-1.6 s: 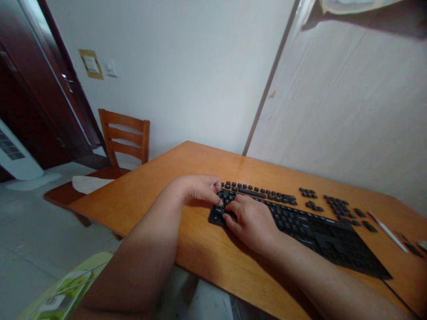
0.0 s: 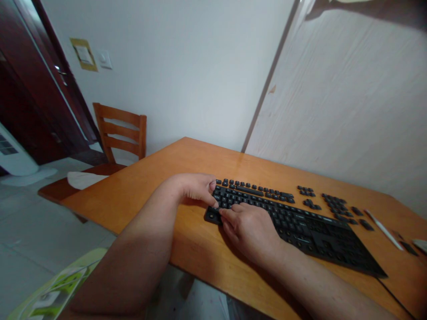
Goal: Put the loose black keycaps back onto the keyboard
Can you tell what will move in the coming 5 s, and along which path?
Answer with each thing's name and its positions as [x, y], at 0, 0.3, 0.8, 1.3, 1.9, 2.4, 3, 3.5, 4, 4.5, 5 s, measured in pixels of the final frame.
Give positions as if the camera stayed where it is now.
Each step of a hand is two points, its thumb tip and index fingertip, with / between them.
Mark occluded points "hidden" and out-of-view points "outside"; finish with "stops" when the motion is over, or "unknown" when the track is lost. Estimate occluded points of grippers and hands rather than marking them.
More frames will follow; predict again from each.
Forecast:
left hand: [215, 208]/[213, 197] [215, 208]/[212, 197] [214, 209]/[212, 198] [218, 196]/[211, 191] [214, 175]/[208, 178] [211, 172]/[207, 176] [212, 173]/[208, 177] stops
right hand: [226, 220]/[224, 221] [226, 220]/[224, 221] [225, 222]/[225, 225] [228, 219]/[222, 216] [226, 222]/[217, 217] [227, 220]/[217, 216] [237, 204]/[228, 200] [242, 181]/[239, 181] [230, 180]/[230, 180] stops

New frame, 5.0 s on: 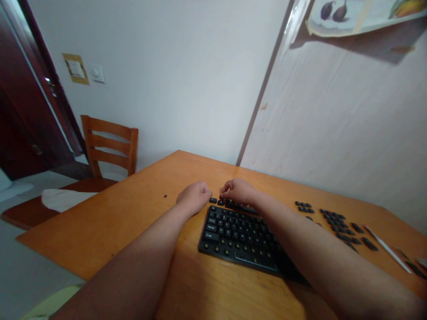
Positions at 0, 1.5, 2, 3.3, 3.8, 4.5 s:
small black letter keycap: [222, 197] [222, 197] [224, 194] [225, 238] stops
right hand: [223, 197]/[223, 197] [224, 199]/[223, 197] [226, 197]/[227, 197] [229, 243]/[228, 240] [228, 244]/[227, 241] [229, 244]/[230, 246]

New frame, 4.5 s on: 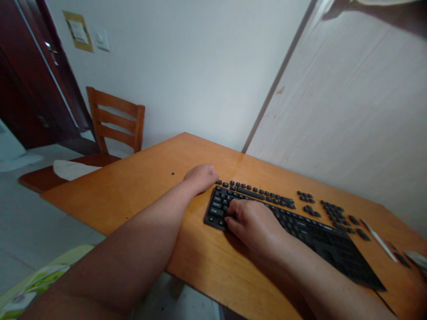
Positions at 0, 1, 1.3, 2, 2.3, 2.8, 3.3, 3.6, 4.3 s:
left hand: [215, 177]/[212, 179] [215, 177]/[211, 180] [215, 177]/[211, 179] [214, 173]/[210, 177] [214, 174]/[209, 178] [215, 164]/[209, 169] [217, 150]/[213, 155] [222, 159]/[218, 165] [229, 165]/[224, 170]
right hand: [231, 219]/[232, 222] [231, 219]/[231, 226] [233, 216]/[232, 222] [239, 224]/[228, 225] [239, 223]/[227, 223] [242, 221]/[232, 224] [241, 224]/[228, 220] [241, 223]/[226, 218] [249, 218]/[239, 220]

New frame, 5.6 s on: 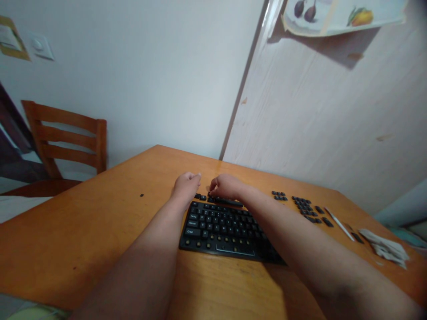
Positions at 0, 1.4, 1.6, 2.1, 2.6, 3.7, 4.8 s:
small black letter keycap: [210, 193] [212, 188] [215, 197] [216, 233] [214, 234] [214, 234] [218, 233]
right hand: [211, 195]/[211, 193] [214, 191]/[213, 190] [218, 199]/[217, 199] [219, 238]/[217, 236] [218, 239]/[216, 240] [219, 237]/[222, 245] [225, 240]/[220, 243]

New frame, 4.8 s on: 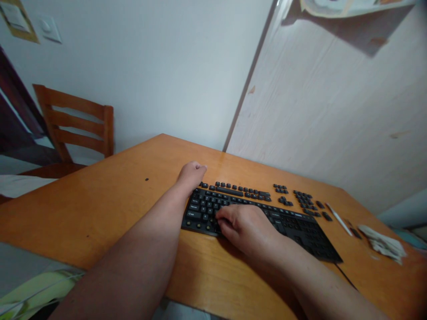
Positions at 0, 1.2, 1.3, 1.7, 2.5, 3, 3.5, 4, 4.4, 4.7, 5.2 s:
small black letter keycap: [218, 217] [233, 185] [232, 184] [232, 184] [222, 205] [216, 218] [214, 220] hidden hidden hidden [210, 220]
left hand: [206, 168]/[202, 175] [235, 182]/[232, 181] [234, 181]/[231, 180] [234, 183]/[231, 181] [228, 169]/[223, 173] [224, 166]/[219, 170] [231, 175]/[227, 178] [235, 171]/[229, 175] [243, 160]/[237, 163] [240, 157]/[235, 158] [243, 164]/[238, 166]
right hand: [224, 224]/[218, 227] [234, 187]/[237, 184] [233, 189]/[236, 185] [235, 188]/[236, 187] [225, 209]/[225, 206] [217, 223]/[218, 223] [215, 222]/[220, 227] [210, 235]/[214, 233] [209, 238]/[211, 236] [212, 237]/[214, 231] [218, 233]/[218, 229]

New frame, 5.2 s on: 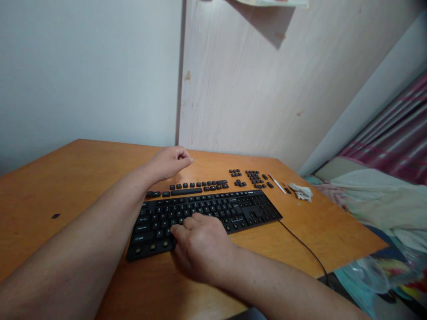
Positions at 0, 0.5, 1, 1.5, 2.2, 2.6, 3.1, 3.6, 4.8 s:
small black letter keycap: [172, 187] [172, 187] [172, 187] [172, 187] [173, 182] [174, 185] [183, 221] [176, 229] [176, 231]
left hand: [194, 162]/[189, 164] [191, 171]/[186, 171] unknown
right hand: [179, 246]/[179, 240] [173, 249]/[164, 241] [200, 188]/[197, 188] [176, 186]/[177, 183] [172, 189]/[175, 187] [177, 183]/[179, 184] [185, 225]/[186, 222] [182, 234]/[180, 231] [179, 236]/[183, 242]

